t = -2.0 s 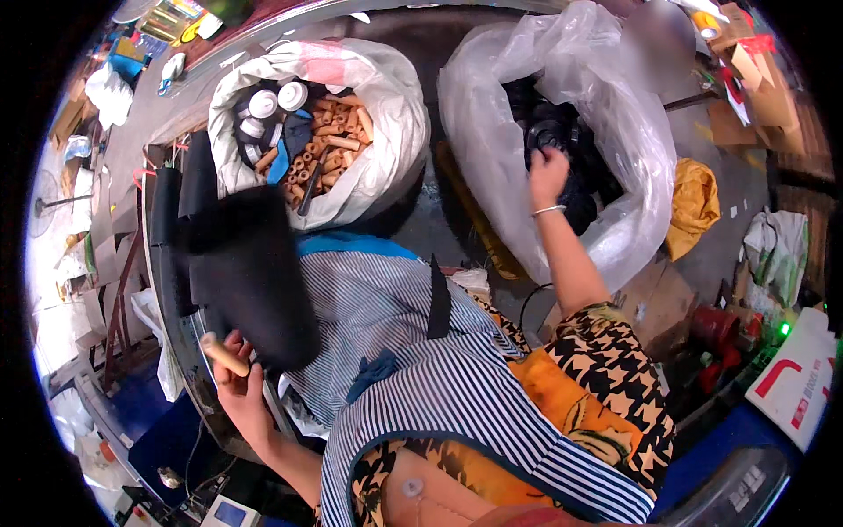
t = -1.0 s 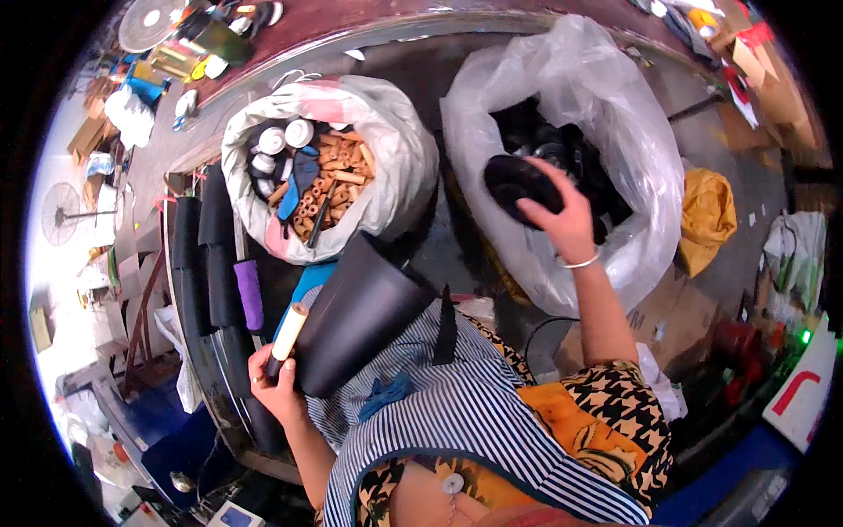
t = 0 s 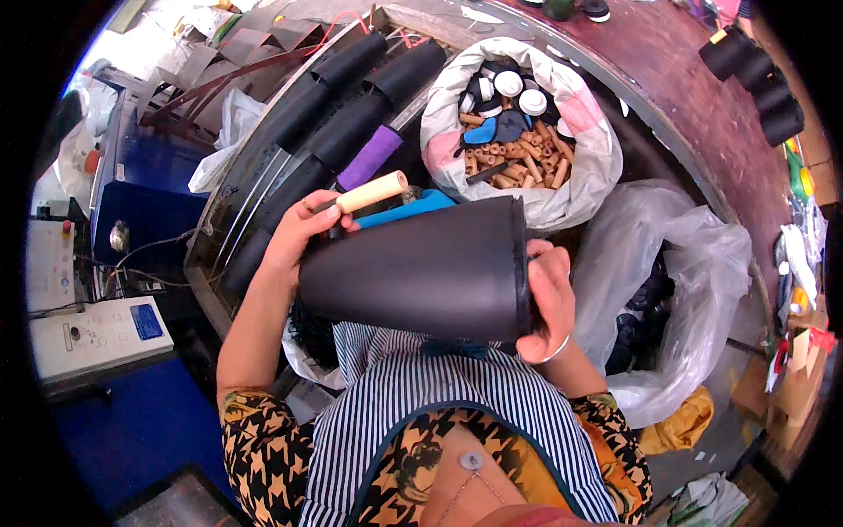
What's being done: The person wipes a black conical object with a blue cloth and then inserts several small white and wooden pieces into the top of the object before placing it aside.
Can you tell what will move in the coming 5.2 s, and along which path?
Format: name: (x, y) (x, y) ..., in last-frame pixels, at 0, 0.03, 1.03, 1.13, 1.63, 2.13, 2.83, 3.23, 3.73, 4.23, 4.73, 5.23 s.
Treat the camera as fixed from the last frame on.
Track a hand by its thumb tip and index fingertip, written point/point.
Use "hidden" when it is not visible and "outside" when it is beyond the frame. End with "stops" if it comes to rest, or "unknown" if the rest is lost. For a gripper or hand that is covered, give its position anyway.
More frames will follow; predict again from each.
black conical jug: (411, 269) (418, 262) (505, 181) (580, 171) (692, 41) stops
black conical jug: hidden hidden hidden hidden hidden (346, 348) (352, 355) (350, 380) (326, 318) (335, 301) (348, 295) (250, 203)
left hand: (335, 212)/(343, 201) (335, 213)/(341, 201) (517, 245)/(548, 236) (493, 210)/(524, 191) (303, 341)/(298, 335) (360, 370)/(361, 370) (348, 347)/(348, 346) (334, 413)/(337, 410) (300, 310)/(311, 308) (312, 282)/(325, 282) (303, 298)/(314, 291) (211, 221)/(216, 220)
right hand: (518, 342)/(519, 257) (525, 328)/(525, 244) (538, 245)/(549, 223) (611, 207)/(617, 201) (686, 57)/(696, 56) (380, 263)/(362, 256) (370, 296)/(358, 289) (360, 296)/(345, 290) (323, 332)/(301, 330) (323, 327)/(305, 316) (353, 284)/(352, 274) (347, 294)/(348, 288)

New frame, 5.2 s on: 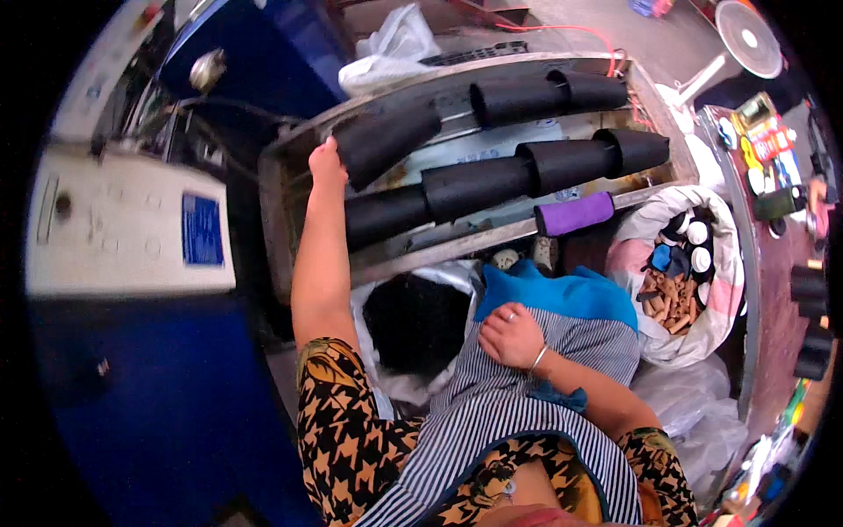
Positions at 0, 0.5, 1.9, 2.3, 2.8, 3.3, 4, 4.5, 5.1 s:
black conical jug: (385, 142) (428, 122) stops
black conical jug: (634, 152) (634, 152) (679, 128) (679, 186) (669, 211) (625, 182) (699, 252) (733, 339) (728, 336)
blue and grey cloth: (669, 260) (669, 260) (669, 260) (669, 260) (669, 260) (668, 248) (729, 290) (740, 339) (730, 328)
left hand: (327, 134)/(332, 136) (370, 114)/(361, 125) (548, 321)/(546, 307) (581, 293)/(585, 262) (657, 171)/(636, 136) (617, 125)/(591, 113) (653, 205)/(660, 176) (692, 371)/(710, 358) (712, 358)/(716, 338)
right hand: (485, 340)/(490, 333) (488, 357)/(492, 350) (683, 112)/(688, 109) (673, 184)/(672, 177) (647, 252)/(651, 239) (676, 249)/(676, 252) (726, 286)/(715, 288) (687, 377)/(731, 334) (673, 364)/(715, 316)

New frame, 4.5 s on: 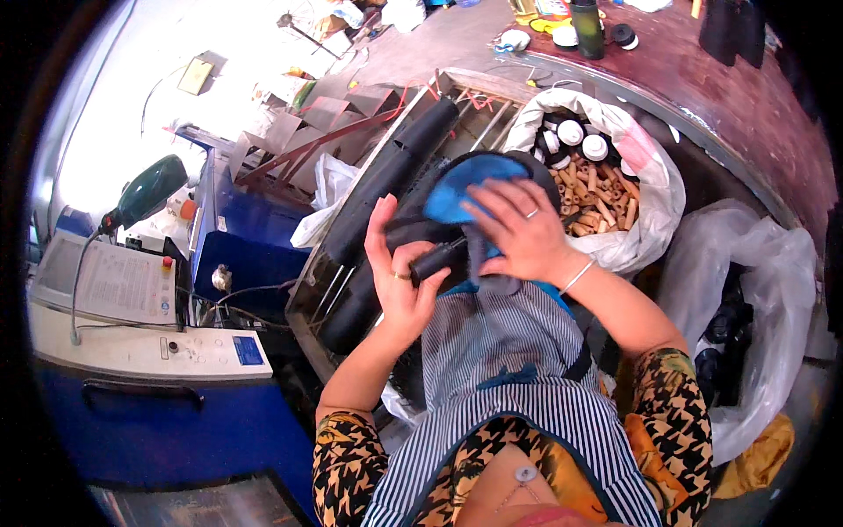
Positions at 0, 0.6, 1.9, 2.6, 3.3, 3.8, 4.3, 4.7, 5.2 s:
black conical jug: (468, 211) (493, 208) (515, 297) (544, 292) (554, 308) (553, 304) (559, 307) (569, 306) (556, 305)
blue and grey cloth: (472, 204) (526, 192) (559, 205) stops
wooden handle sleeve: hidden hidden hidden (546, 287) (560, 318) (522, 277) (533, 283) (541, 280) (522, 279)
left hand: (448, 265)/(431, 247) (443, 244)/(433, 231) (457, 280)/(460, 278) (508, 305)/(501, 286) (529, 334)/(521, 315) (502, 301)/(494, 282) (513, 308)/(506, 286) (525, 301)/(515, 286) (505, 303)/(497, 282)
right hand: (480, 269)/(471, 208) (486, 268)/(499, 202) (590, 196)/(594, 189) (540, 301)/(545, 271) (579, 284)/(580, 285) (631, 319)/(632, 317) (691, 319)/(694, 312) (696, 352)/(704, 342) (698, 346)/(710, 344)

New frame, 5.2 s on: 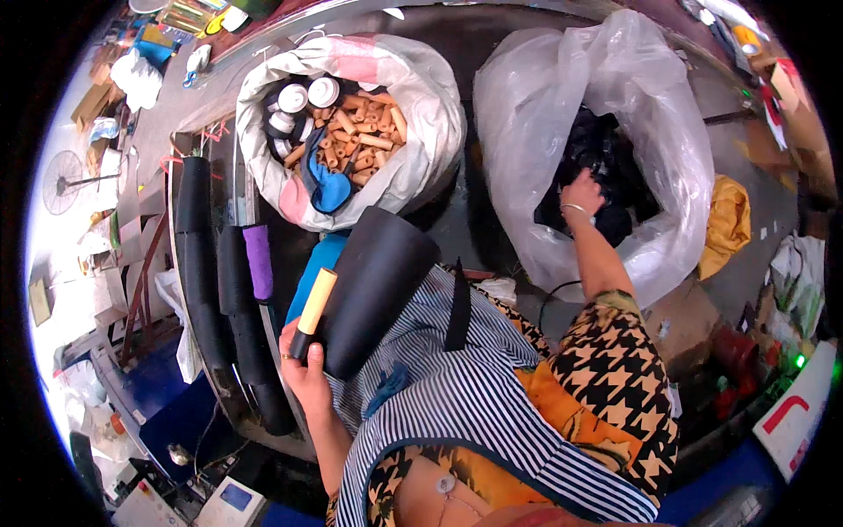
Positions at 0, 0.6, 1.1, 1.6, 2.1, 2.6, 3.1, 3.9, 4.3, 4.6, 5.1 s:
black conical jug: (373, 290) (276, 333) (305, 354) (294, 396) (279, 361) (296, 335) (347, 302) (335, 304) (286, 276) (261, 275) (279, 266)
wooden handle sleeve: (317, 300) (224, 370) (266, 374) (261, 351) (330, 410) (243, 348) (346, 335) (301, 340) (287, 332) (281, 320) (290, 313)
round black jug base: (585, 179) (363, 263) (324, 271) (301, 370) (300, 247) (298, 263) (384, 243) hidden hidden hidden hidden
black and white jug lid: (323, 92) (323, 92) (323, 92) (323, 92) (323, 92) (323, 92) (323, 92) (326, 111) (340, 150) (238, 300) (300, 311)
left hand: (317, 340)/(301, 320) (242, 404)/(238, 389) (270, 411)/(265, 396) (252, 383)/(271, 375) (314, 445)/(291, 440) (268, 378)/(268, 363) (338, 364)/(316, 353) (316, 362)/(296, 348) (293, 330)/(306, 316) (281, 300)/(302, 280) (292, 295)/(314, 278)
right hand: (576, 185)/(589, 175) (368, 263)/(354, 234) (339, 269)/(323, 251) (366, 427)/(316, 388) (331, 243)/(304, 244) (326, 280)/(300, 267) (367, 142)/(367, 127) (331, 118)/(343, 89) (349, 159)/(365, 115) (303, 277)/(277, 265) (344, 288)/(300, 296)

